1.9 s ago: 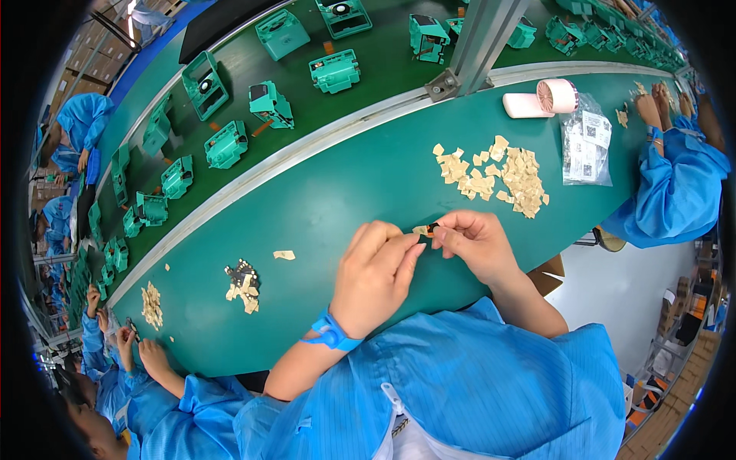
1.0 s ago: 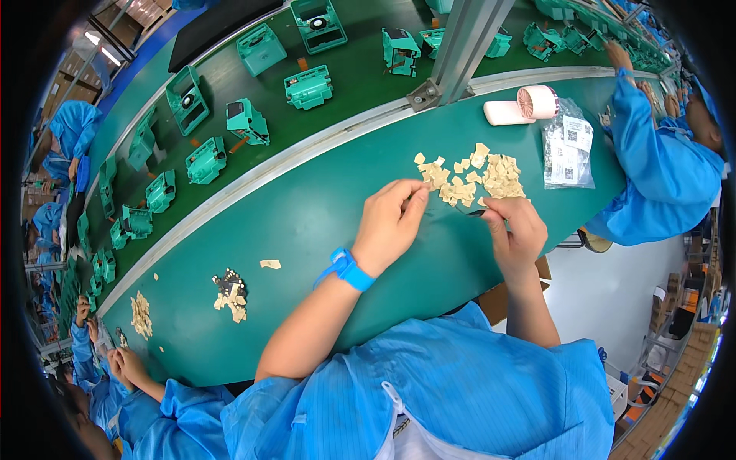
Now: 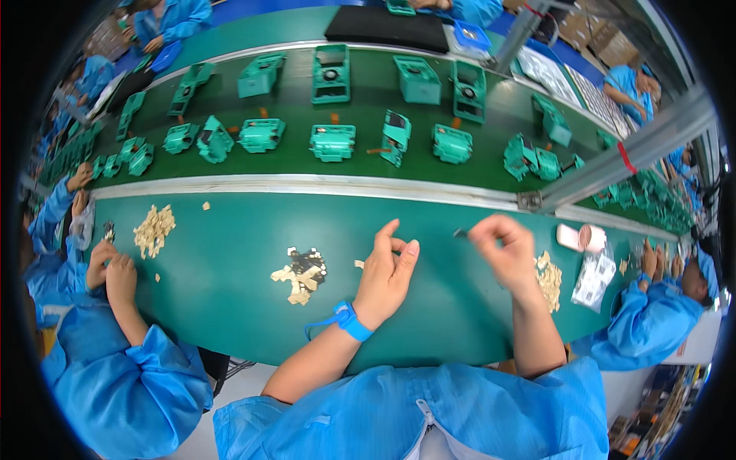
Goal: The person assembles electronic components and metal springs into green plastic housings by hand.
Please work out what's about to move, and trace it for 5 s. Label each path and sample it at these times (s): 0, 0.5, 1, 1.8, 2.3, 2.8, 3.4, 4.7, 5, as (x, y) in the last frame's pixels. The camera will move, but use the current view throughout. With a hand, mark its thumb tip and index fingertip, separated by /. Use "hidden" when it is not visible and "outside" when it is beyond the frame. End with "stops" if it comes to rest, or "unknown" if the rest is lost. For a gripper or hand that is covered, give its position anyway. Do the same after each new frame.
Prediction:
green plastic housing: (520, 158) (507, 175) (442, 291) (432, 312) (434, 312) (433, 312) (432, 312) (430, 309) (426, 307)
black adhesive flex strip: (461, 233) (476, 226) (492, 219) (448, 340) (448, 329) (448, 328) (447, 326) (445, 325) (439, 323)
left hand: (417, 247)/(403, 229) (419, 255)/(408, 222) (424, 300)/(425, 265) (418, 342)/(434, 314) (418, 339)/(436, 312) (418, 339)/(436, 311) (417, 338)/(435, 310) (427, 339)/(437, 336) (420, 335)/(429, 333)
right hand: (476, 230)/(479, 228) (514, 169)/(552, 135) (456, 295)/(497, 220) (450, 343)/(461, 340) (444, 339)/(456, 333) (446, 338)/(456, 331) (444, 335)/(454, 329) (442, 331)/(451, 326) (444, 321)/(445, 323)

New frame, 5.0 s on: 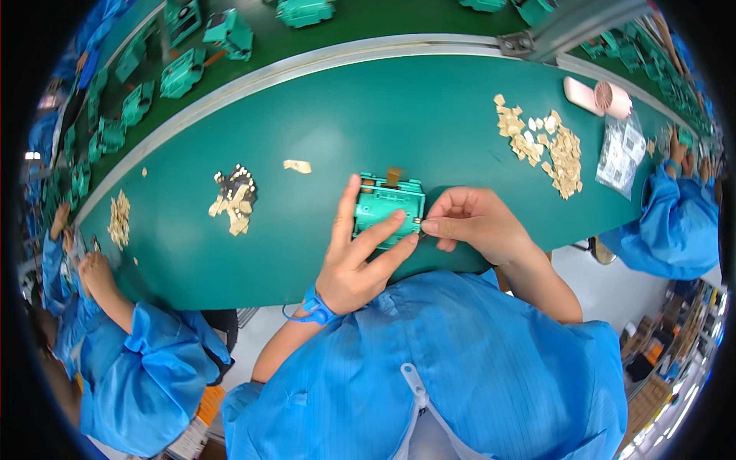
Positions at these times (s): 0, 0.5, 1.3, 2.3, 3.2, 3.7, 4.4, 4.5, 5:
green plastic housing: (389, 210) (404, 199) (405, 197) (397, 195) (415, 194) (417, 198) (353, 18) outside (347, 3)
black adhesive flex strip: (421, 225) (390, 212) (383, 208) (371, 207) (374, 199) (379, 198) hidden hidden hidden
left hand: (399, 244)/(409, 242) (375, 245)/(379, 241) (364, 246)/(373, 235) (359, 228)/(344, 229) (364, 223)/(348, 220) (373, 226)/(357, 222) (323, 175)/(312, 165) (325, 176)/(313, 169) (395, 196)/(381, 181)
right hand: (426, 223)/(430, 224) (398, 227)/(400, 225) (399, 226)/(402, 223) (387, 235)/(398, 229) (383, 227)/(396, 166) (405, 216)/(396, 163) (369, 32)/(391, 17) (358, 22)/(384, 3) (400, 184)/(390, 172)

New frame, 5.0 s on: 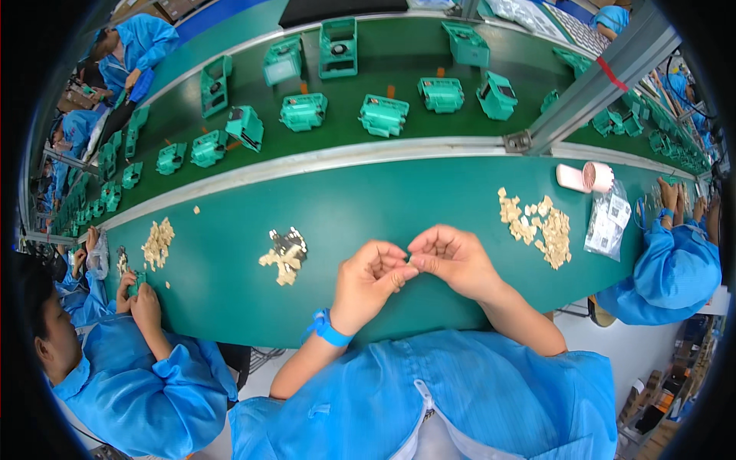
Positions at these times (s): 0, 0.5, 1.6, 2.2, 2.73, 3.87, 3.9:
black adhesive flex strip: (408, 258) (440, 263) (463, 277) (496, 264) (497, 261) (519, 264) (516, 263)
left hand: (409, 270)/(399, 258) (428, 271)/(418, 258) (453, 277)/(448, 264) (483, 267)/(487, 249) (486, 271)/(486, 265) (515, 261)/(505, 270) (511, 259)/(501, 267)
right hand: (413, 260)/(406, 251) (444, 275)/(448, 267) (488, 265)/(489, 260) (513, 261)/(499, 256) (495, 267)/(490, 267) (525, 256)/(540, 248) (520, 257)/(536, 248)

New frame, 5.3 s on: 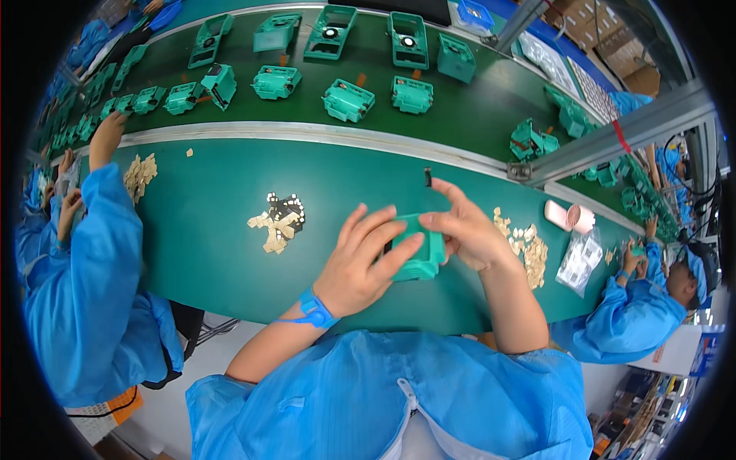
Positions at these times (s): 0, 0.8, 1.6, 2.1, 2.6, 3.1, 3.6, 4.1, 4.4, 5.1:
green plastic housing: (416, 246) (399, 262) (395, 265) (395, 268) (384, 262) (385, 261) (391, 259) (414, 267) (412, 267) (406, 267)
black adhesive flex strip: (428, 177) (415, 278) (410, 280) (411, 278) (416, 276) (407, 279) (395, 278) (390, 274) stops
left hand: (394, 267)/(416, 236) (392, 294)/(405, 250) (389, 300)/(412, 258) (388, 298)/(412, 260) (383, 301)/(397, 290) (377, 299)/(394, 289) (377, 298)/(392, 289) (379, 318)/(383, 306) stops
right hand: (428, 208)/(433, 187) (421, 275)/(429, 272) (411, 286)/(423, 280) (409, 285)/(422, 280) (407, 285)/(420, 280) (410, 279)/(414, 277) (400, 278)/(401, 278) (403, 293)/(412, 289) stops

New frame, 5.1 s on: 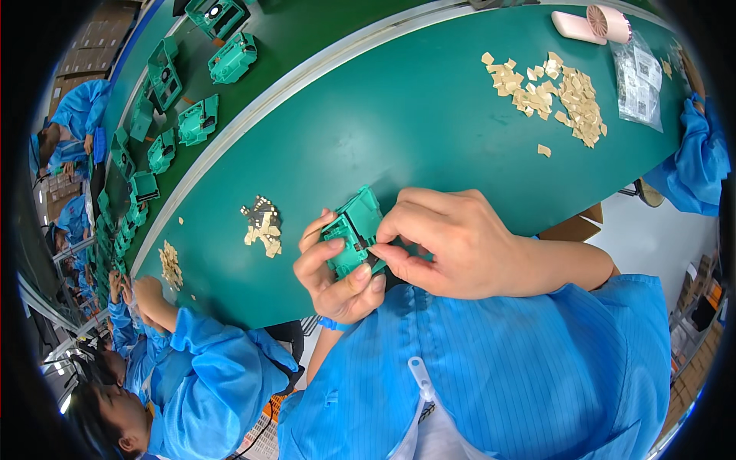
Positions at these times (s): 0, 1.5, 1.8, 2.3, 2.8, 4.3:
green plastic housing: (354, 233) (351, 238) (349, 217) (278, 35) (256, 54) (256, 54)
black adhesive flex strip: hidden hidden hidden (280, 209) (282, 200) (400, 187)
left hand: (387, 277)/(373, 272) (389, 265)/(379, 272) (406, 247)/(372, 227) (289, 211)/(276, 213) (281, 202)/(277, 201) (394, 196)/(391, 195)
right hand: (386, 252)/(400, 242) (379, 228)/(367, 223) (392, 212)/(377, 179) (298, 45)/(321, 22) (376, 154)/(369, 137) (410, 179)/(403, 168)

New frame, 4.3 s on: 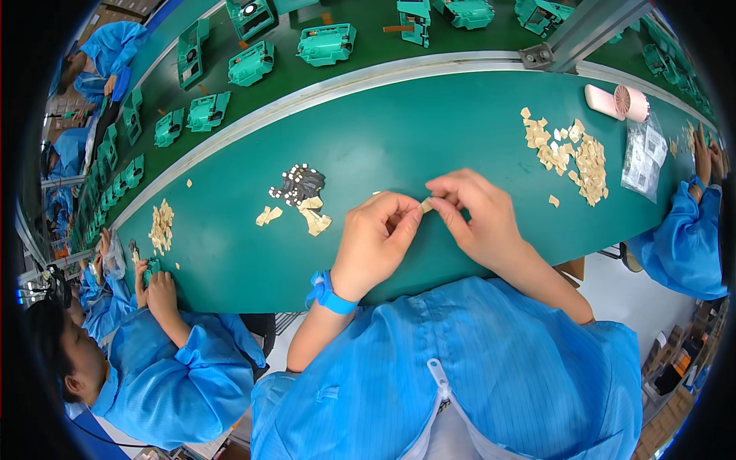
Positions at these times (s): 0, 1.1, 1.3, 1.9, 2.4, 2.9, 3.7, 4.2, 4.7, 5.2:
black adhesive flex strip: (425, 206) (485, 217) (490, 214) (496, 202) (507, 211) (513, 207) (548, 193) (550, 207) (519, 213) (462, 174)
beige backing paper piece: hidden hidden (500, 205) (523, 158) stops
beige backing paper piece: hidden hidden hidden (492, 205) (503, 212) (512, 209) (518, 177) (524, 167) stops
left hand: (416, 214)/(413, 212) (477, 219)/(474, 219) (478, 218)/(478, 216) (488, 210)/(487, 205) (494, 218)/(493, 206) (497, 216)/(509, 204) (510, 183)/(505, 183) (522, 169)/(512, 176) (506, 208)/(496, 211) (449, 187)/(445, 176)
right hand: (437, 201)/(435, 189) (494, 224)/(496, 216) (507, 211)/(507, 205) (548, 197)/(540, 183) (515, 213)/(502, 216) (516, 209)/(503, 212) (553, 201)/(546, 198) (551, 203)/(569, 188) (527, 205)/(546, 184) (476, 180)/(484, 177)

